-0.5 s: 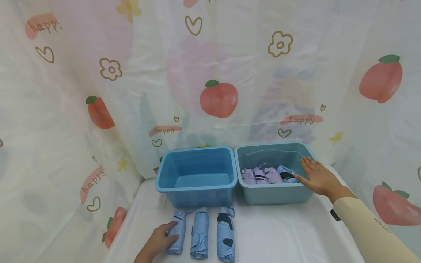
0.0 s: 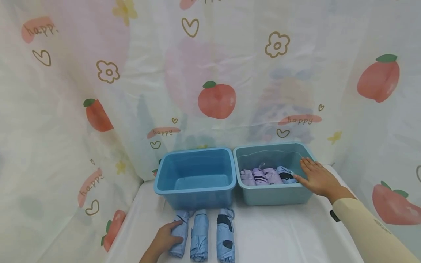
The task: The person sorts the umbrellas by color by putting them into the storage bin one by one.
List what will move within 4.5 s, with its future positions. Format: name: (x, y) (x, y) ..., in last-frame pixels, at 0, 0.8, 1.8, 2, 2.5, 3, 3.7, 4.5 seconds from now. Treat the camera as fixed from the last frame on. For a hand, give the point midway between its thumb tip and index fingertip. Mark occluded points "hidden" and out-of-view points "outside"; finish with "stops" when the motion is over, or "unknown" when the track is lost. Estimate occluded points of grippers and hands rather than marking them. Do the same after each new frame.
light blue folded umbrella with dark stripes: (180, 235) (165, 223) (199, 171) (204, 174) (215, 178) (222, 182) (219, 181) (219, 181)
left hand: (191, 229) (179, 222) (212, 170) (217, 173) (226, 179) (227, 183) (220, 169) (192, 190)

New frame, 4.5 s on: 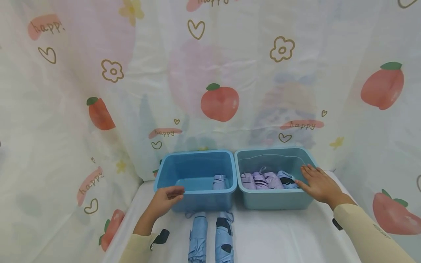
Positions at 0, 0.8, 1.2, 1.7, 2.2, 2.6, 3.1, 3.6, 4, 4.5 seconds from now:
plain light blue folded umbrella: (198, 238) (198, 238) (200, 237) (202, 238) (190, 228) (187, 187) (190, 171) (194, 179) (202, 182) (204, 184)
left hand: (193, 193) (201, 234) (210, 230) (213, 231) (203, 222) (197, 184) (202, 166) (205, 177) (209, 183) (209, 186)

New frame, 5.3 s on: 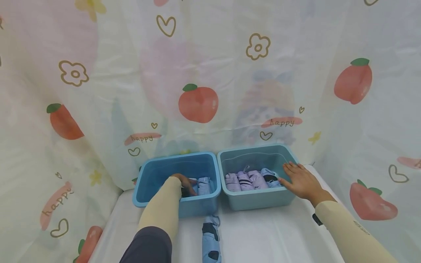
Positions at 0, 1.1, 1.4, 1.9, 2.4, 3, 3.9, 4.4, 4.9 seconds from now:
blue folded umbrella with black patches: (211, 243) (211, 243) (211, 243) (211, 243) (211, 243) (215, 244) (182, 229) (168, 183) (167, 177)
left hand: (205, 188) (189, 176) (185, 185) (187, 207) (209, 233) (226, 238) (191, 226) (177, 184) (177, 175)

